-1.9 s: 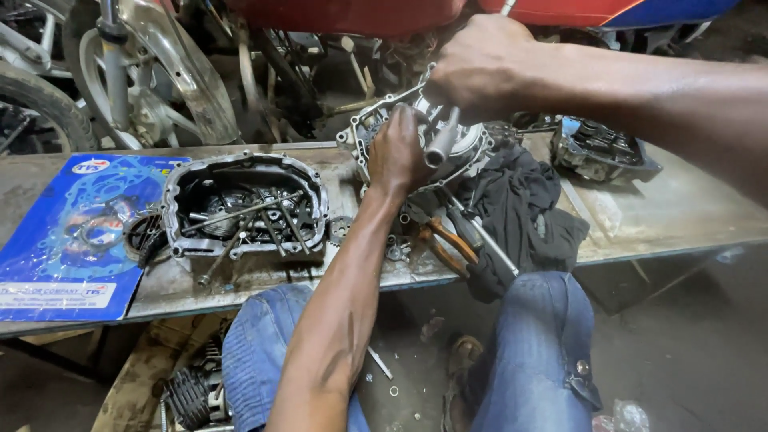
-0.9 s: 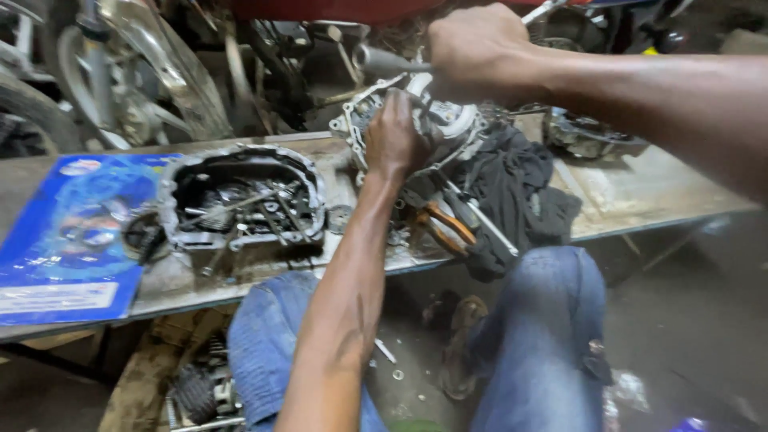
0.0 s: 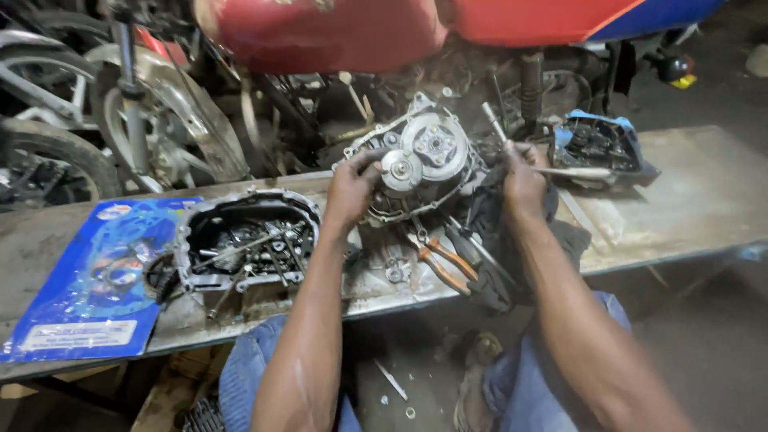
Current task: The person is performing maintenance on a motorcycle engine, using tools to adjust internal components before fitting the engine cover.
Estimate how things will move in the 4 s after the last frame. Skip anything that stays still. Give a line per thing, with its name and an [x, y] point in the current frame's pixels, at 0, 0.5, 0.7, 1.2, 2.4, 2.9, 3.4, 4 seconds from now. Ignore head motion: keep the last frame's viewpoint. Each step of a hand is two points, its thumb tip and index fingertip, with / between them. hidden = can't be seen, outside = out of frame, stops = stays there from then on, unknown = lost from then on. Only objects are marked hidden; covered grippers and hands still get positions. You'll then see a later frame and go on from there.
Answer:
Y-shaped socket wrench: [516, 162] [542, 149] [517, 166] [504, 202] [492, 204] stops
left hand: [382, 169]/[392, 153] [381, 174]/[377, 162] [385, 192]/[378, 175] [384, 176]/[381, 182] [431, 192]/[416, 203] [411, 183]/[390, 176] [366, 152]/[366, 165] [358, 223]/[347, 155]
right hand: [508, 142]/[507, 147] [538, 132]/[551, 117] [517, 171]/[524, 155] [507, 203]/[510, 196] [483, 169]/[479, 161] [465, 130]/[454, 113] [460, 147]/[462, 144] [427, 171]/[446, 119]

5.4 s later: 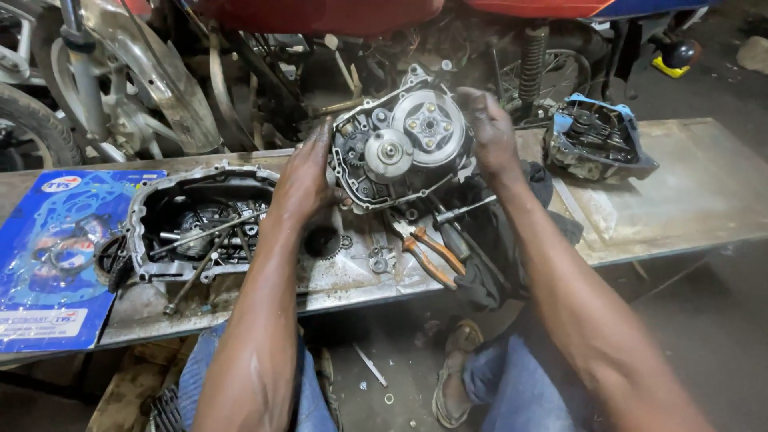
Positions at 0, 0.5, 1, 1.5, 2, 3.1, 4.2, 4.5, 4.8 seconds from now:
bunch of long engine bolts: [216, 236] [216, 236] [216, 236] [216, 236] [216, 236] [216, 236] [216, 236] [231, 236] [182, 221]
left hand: [347, 208]/[327, 126] [342, 208]/[327, 129] [362, 215]/[327, 122] [365, 218]/[329, 127] [364, 219]/[329, 128] [363, 216]/[330, 127] [259, 229]/[224, 226] [236, 220]/[227, 215] [212, 200]/[212, 185]
right hand: [477, 96]/[453, 93] [445, 153]/[464, 136] [465, 94]/[445, 89] [459, 157]/[456, 144] [456, 109]/[444, 96] [464, 156]/[465, 150] [452, 128]/[452, 112] [349, 217]/[344, 217] [264, 234]/[268, 222]

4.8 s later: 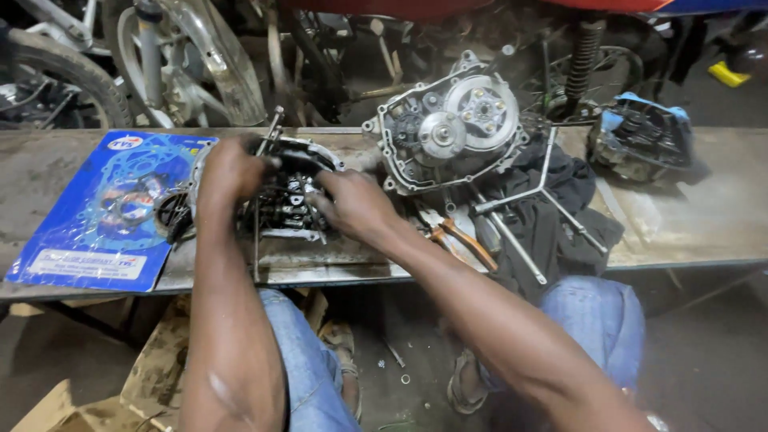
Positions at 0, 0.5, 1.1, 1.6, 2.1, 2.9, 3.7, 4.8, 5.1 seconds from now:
bunch of long engine bolts: [263, 174] [227, 148] [330, 153] [327, 157] [321, 152] [329, 165] [250, 158] [168, 145] [136, 132]
left hand: [267, 166]/[266, 153] [251, 118]/[256, 110] [317, 135]/[317, 123] [330, 132]/[308, 110] [292, 121]/[280, 108] [316, 109]/[319, 119] [284, 92]/[305, 111] [234, 107]/[244, 118] [206, 113]/[210, 117]
right hand: [312, 203]/[316, 192] [324, 184]/[320, 162] [346, 198]/[356, 168] [357, 200]/[363, 173] [372, 204]/[375, 182] [382, 172]/[363, 179] [313, 165]/[295, 157] [269, 114]/[270, 102] [275, 117]/[278, 118]

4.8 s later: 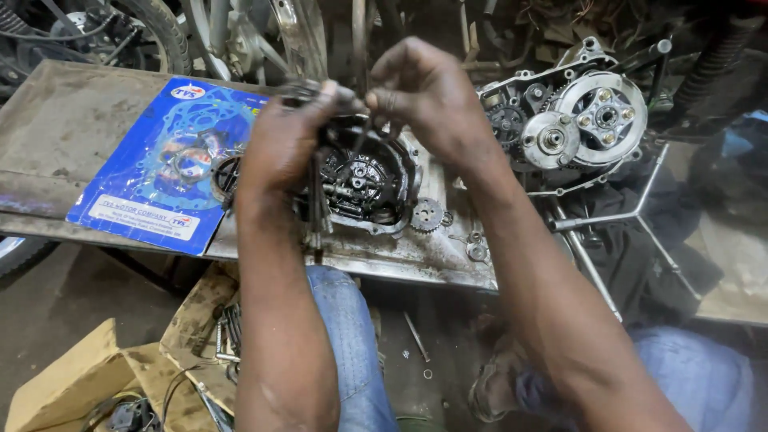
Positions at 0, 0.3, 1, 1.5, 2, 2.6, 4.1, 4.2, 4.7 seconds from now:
metal engine cover holding small parts: [344, 173] [344, 173] [344, 173] [344, 173] [344, 173] [344, 173] [344, 173] [338, 169] [382, 179]
bunch of long engine bolts: [316, 168] [286, 151] [210, 161] [184, 183] [207, 173] stops
left hand: [334, 85]/[337, 98] [302, 89]/[302, 92] [244, 131]/[229, 127] [247, 134]/[242, 127] [244, 123]/[232, 109] [326, 143]/[332, 133] [283, 113]/[266, 112] [302, 119]/[274, 116] [358, 119]/[336, 105]
right hand: [369, 98]/[374, 85] [373, 101]/[377, 103] [331, 183]/[327, 166] [335, 177]/[328, 158] [346, 164]/[342, 149] [367, 148]/[364, 136] [356, 168]/[355, 174] [361, 172]/[361, 178] [411, 175]/[415, 170]

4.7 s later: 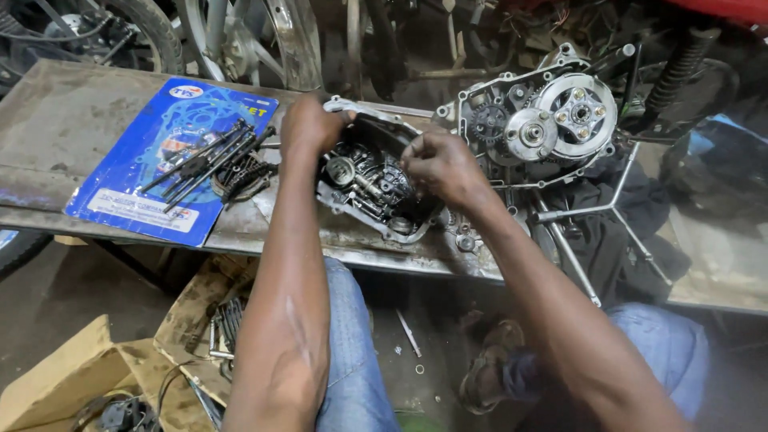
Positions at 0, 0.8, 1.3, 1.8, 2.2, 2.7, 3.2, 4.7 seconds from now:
left hand: [351, 116]/[330, 104] [399, 193]/[397, 193] [399, 187]/[396, 192] [382, 183]/[381, 187] [363, 168]/[363, 175] [359, 174]/[364, 179] [400, 201]/[397, 197] [458, 164]/[454, 168]
right hand: [402, 167]/[405, 163] [450, 185]/[446, 175] [457, 179]/[454, 170] [443, 183]/[442, 173] [404, 207]/[407, 209] [406, 170]/[409, 176] [431, 158]/[418, 140] [470, 163]/[465, 158]

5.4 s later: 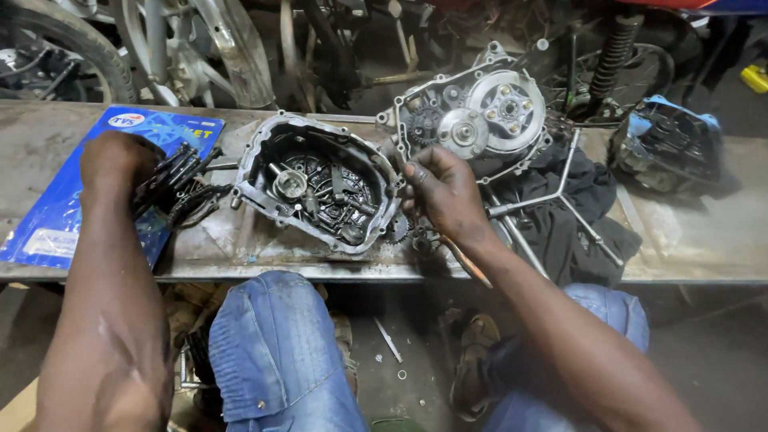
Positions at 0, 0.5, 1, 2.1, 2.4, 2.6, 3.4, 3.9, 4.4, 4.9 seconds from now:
single long engine bolt: hidden hidden [137, 142] [329, 122] [339, 120] [347, 122] [406, 131] [404, 144] [280, 129] [169, 158]
small metal washer: [403, 170] [403, 173] [397, 173] [379, 199] [385, 197] [391, 193] [418, 161] hidden hidden hidden
left hand: [158, 161]/[155, 156] [175, 176]/[172, 177] [143, 76]/[148, 80] [292, 70]/[297, 51] [300, 72]/[302, 46] [310, 74]/[310, 69] [198, 134]/[162, 116] [432, 187]/[432, 174] [254, 85]/[260, 87] [163, 167]/[166, 157]
right hand: [405, 165]/[410, 175] [402, 168]/[409, 174] [395, 173]/[400, 179] [380, 207]/[374, 189] [383, 200]/[379, 188] [388, 193]/[381, 183] [418, 167]/[409, 132] [422, 165]/[413, 148] [390, 205]/[378, 194] [385, 206]/[379, 195]

